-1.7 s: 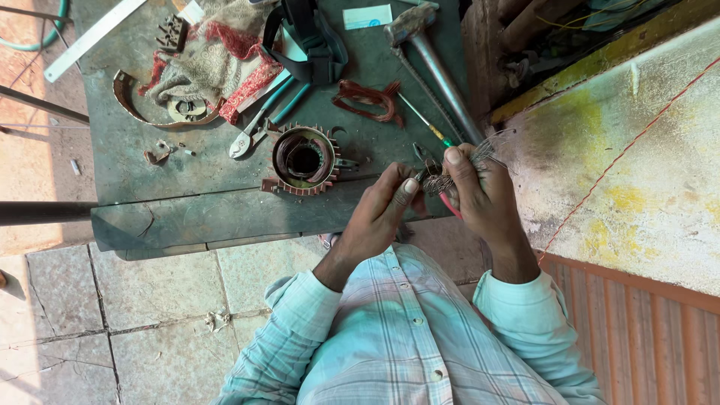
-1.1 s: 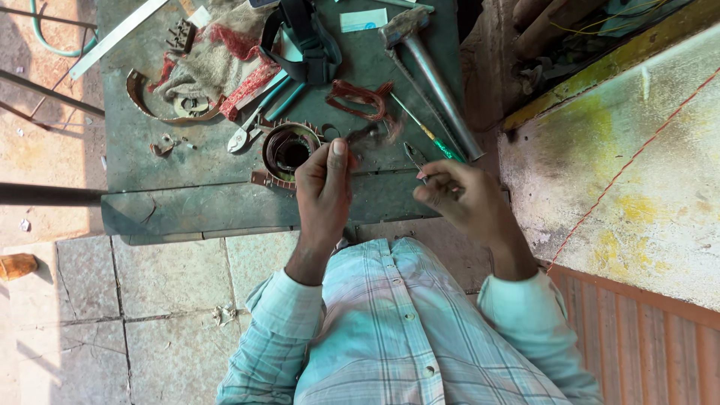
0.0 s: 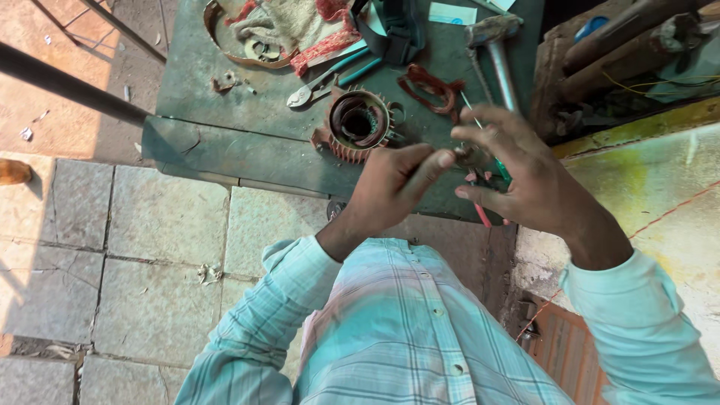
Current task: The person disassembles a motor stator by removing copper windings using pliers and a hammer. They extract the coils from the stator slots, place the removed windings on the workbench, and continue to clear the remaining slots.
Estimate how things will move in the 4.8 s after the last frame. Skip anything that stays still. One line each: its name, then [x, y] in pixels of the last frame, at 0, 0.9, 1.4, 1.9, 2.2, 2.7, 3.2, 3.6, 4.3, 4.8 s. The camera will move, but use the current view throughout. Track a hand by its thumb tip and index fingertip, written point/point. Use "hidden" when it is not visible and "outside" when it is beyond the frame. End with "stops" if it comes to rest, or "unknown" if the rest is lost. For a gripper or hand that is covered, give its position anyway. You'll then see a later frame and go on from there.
grey wire coil bundle: [461, 159] [443, 159] [365, 122] [171, 118] [298, 109] [415, 171] [347, 155] [344, 152] [268, 133] [272, 121]
left hand: [449, 159]/[436, 173] [431, 172]/[404, 165] [341, 154]/[322, 154] [173, 156]/[173, 147] [283, 178]/[276, 167] [333, 190]/[320, 164] [305, 154]/[334, 129] [333, 151]/[332, 120] [258, 124]/[258, 117] [265, 118]/[239, 90]
right hand: [466, 192]/[467, 139] [440, 172]/[460, 176] [451, 154]/[460, 102] [511, 187]/[527, 161] [460, 192]/[462, 164] [467, 99]/[448, 113] [362, 138]/[360, 163] [343, 162]/[336, 159] [415, 158]/[431, 126] [451, 156]/[468, 135]

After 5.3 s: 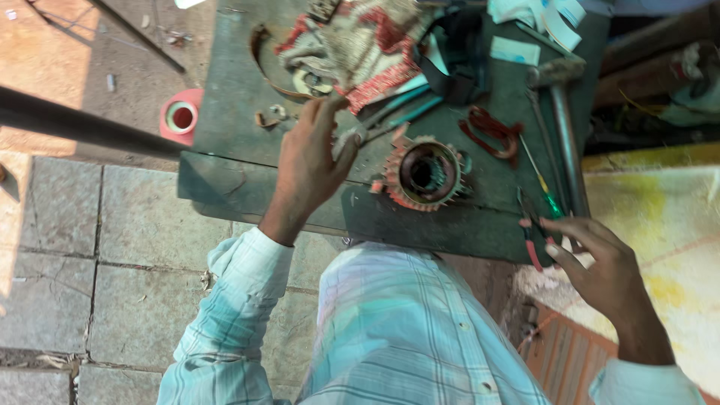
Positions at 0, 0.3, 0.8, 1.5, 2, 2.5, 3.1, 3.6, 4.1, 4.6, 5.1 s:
red finned motor stator: [425, 174] [425, 174] [425, 174] [436, 173] [425, 172] [430, 172] [430, 175] [426, 180] [440, 186] [430, 186] [429, 184]
left hand: [356, 139]/[345, 101] [407, 163]/[400, 132] [413, 188]/[455, 131] [419, 175]/[452, 127] [414, 155]/[421, 129] [417, 164]/[414, 128] [422, 170]/[420, 125] [413, 183]/[444, 143] [431, 165]/[459, 139] [423, 197]/[423, 189] [421, 202]/[423, 196]
right hand: [549, 252]/[547, 222] [529, 259]/[531, 229] [539, 263]/[540, 236] [533, 262]/[533, 240] [509, 258]/[507, 239] [508, 259]/[509, 240] [509, 260]/[509, 240] [508, 261]/[510, 242] [506, 262]/[506, 243] [499, 263]/[499, 245] [499, 264]/[499, 247]

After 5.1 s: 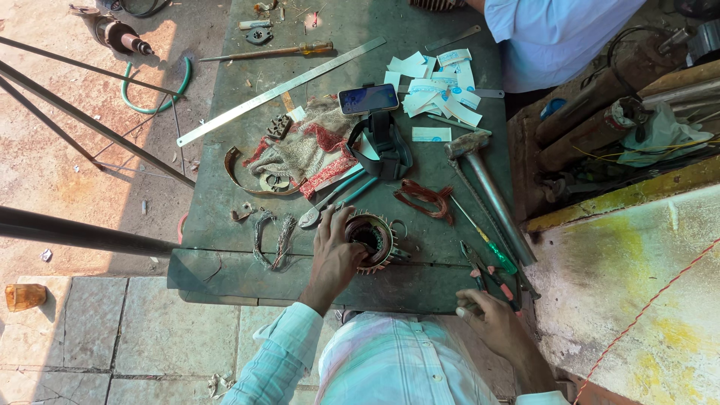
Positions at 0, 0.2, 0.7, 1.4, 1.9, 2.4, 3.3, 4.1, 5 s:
red finned motor stator: [368, 242] [369, 241] [367, 239] [367, 238] [367, 239] [369, 240] [371, 238] [370, 238] [419, 241]
left hand: [366, 259]/[367, 253] [367, 261]/[370, 253] [368, 256]/[368, 250] [369, 254]/[367, 252] [366, 257]/[362, 250] [372, 262]/[370, 253] [375, 265]/[373, 255] [364, 250]/[354, 235] [403, 239]/[408, 245]
right hand: [457, 312]/[459, 296] [457, 313]/[458, 298] [458, 314]/[457, 298] [458, 313]/[458, 298] [459, 316]/[460, 301] [456, 316]/[454, 298] [454, 314]/[455, 298] [462, 317]/[462, 301] [451, 308]/[453, 280]

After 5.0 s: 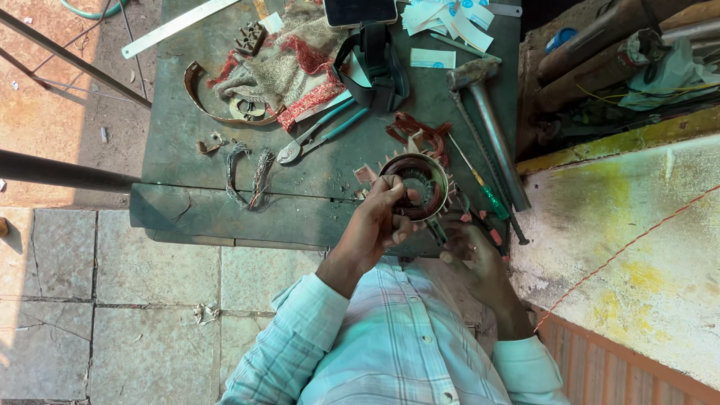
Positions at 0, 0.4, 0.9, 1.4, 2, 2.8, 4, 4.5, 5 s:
red finned motor stator: [412, 188] [410, 208] [421, 211] [394, 215] [380, 215] [382, 195] [349, 200] stops
ribbed steel rod punch: [489, 164] [489, 164] [489, 164] [489, 164] [474, 139] [510, 175] [453, 198] [455, 203] [446, 204]
left hand: [394, 186]/[399, 192] [405, 202]/[398, 210] [424, 198]/[422, 206] [362, 194]/[370, 200] [372, 211]/[357, 196] [404, 198]/[357, 153] [351, 180]/[311, 141] [352, 179]/[314, 138] [351, 179]/[311, 143]
right hand: [443, 257]/[446, 227] [440, 252]/[442, 250] [435, 213]/[433, 200] [385, 257]/[383, 237] [486, 180]/[489, 164] [502, 174]/[514, 175] [420, 202]/[424, 200] [421, 205]/[422, 200] [414, 205]/[414, 197]

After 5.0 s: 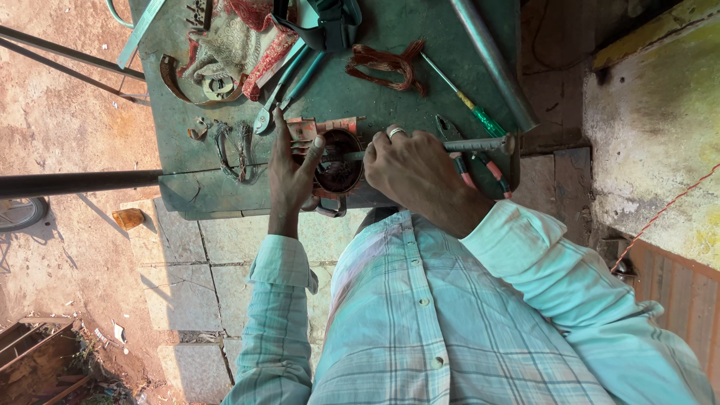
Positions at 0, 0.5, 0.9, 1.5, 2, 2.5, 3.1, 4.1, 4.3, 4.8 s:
red finned motor stator: [332, 159] [350, 152] [344, 143] [343, 146] [342, 137] [323, 146] [320, 144] [318, 129] [325, 134] [314, 137]
ribbed steel rod punch: [419, 151] [465, 120] [480, 128] [457, 130] [459, 146] [449, 143] [458, 144] [436, 132] stops
steel-handled hammer: [489, 52] [489, 52] [489, 52] [476, 26] [544, 9] [652, 196] [590, 233] [553, 236] [609, 270] outside
left hand: [322, 140]/[276, 110] [389, 151]/[377, 104] [420, 152]/[417, 134] [417, 151]/[409, 140] [416, 160]/[411, 147] [399, 159]/[394, 147] [395, 155]/[389, 146] [377, 147]/[378, 141] [379, 141]/[397, 130] [395, 146]/[386, 137]
right hand: [389, 156]/[388, 147] [417, 138]/[410, 130] [410, 148]/[424, 129] [472, 57]/outside [558, 41]/[570, 6] [602, 227]/[614, 219] [552, 265]/[551, 260] [527, 271]/[535, 266] [571, 281]/[577, 274] outside

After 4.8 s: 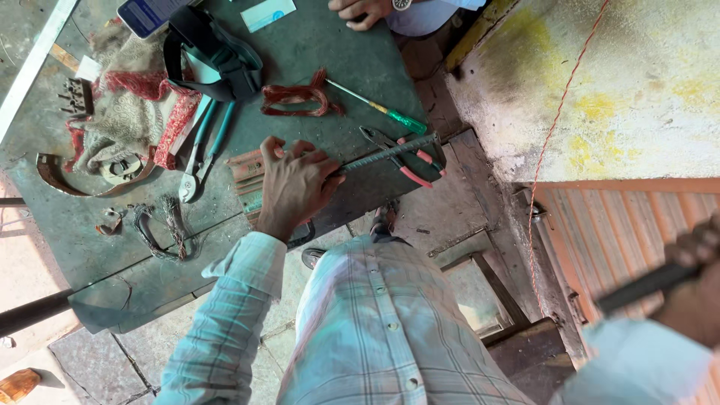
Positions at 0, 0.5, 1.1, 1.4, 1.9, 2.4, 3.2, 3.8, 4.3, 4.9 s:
red finned motor stator: [263, 189] [278, 187] [262, 191] [268, 186] [269, 183] [253, 182] [291, 177] [296, 176] [275, 185] [298, 163]
ribbed steel rod punch: [379, 155] [387, 166] [382, 168] [380, 163] [384, 162] [359, 149] [394, 161] [400, 160] [390, 163] [398, 157]
steel-handled hammer: [669, 276] [476, 212] [583, 211] [535, 212] [675, 252] [456, 218] [615, 254] [582, 247] [707, 249] [516, 225]
left hand: [345, 176]/[333, 170] [348, 187]/[338, 184] [338, 181]/[328, 183] [331, 181]/[329, 182] [338, 183]/[332, 176] [335, 175]/[334, 173] [368, 175]/[356, 163] [370, 175]/[355, 171] [348, 182]/[343, 177] [355, 162]/[351, 167]
right hand: [717, 221]/[713, 238] [467, 237]/[478, 237] [566, 217]/[569, 223] [517, 240]/[523, 233] [648, 272]/[656, 271] [465, 258]/[467, 251] [602, 266]/[606, 268] [571, 251]/[572, 253] [688, 242]/[695, 248] [514, 234]/[508, 233]

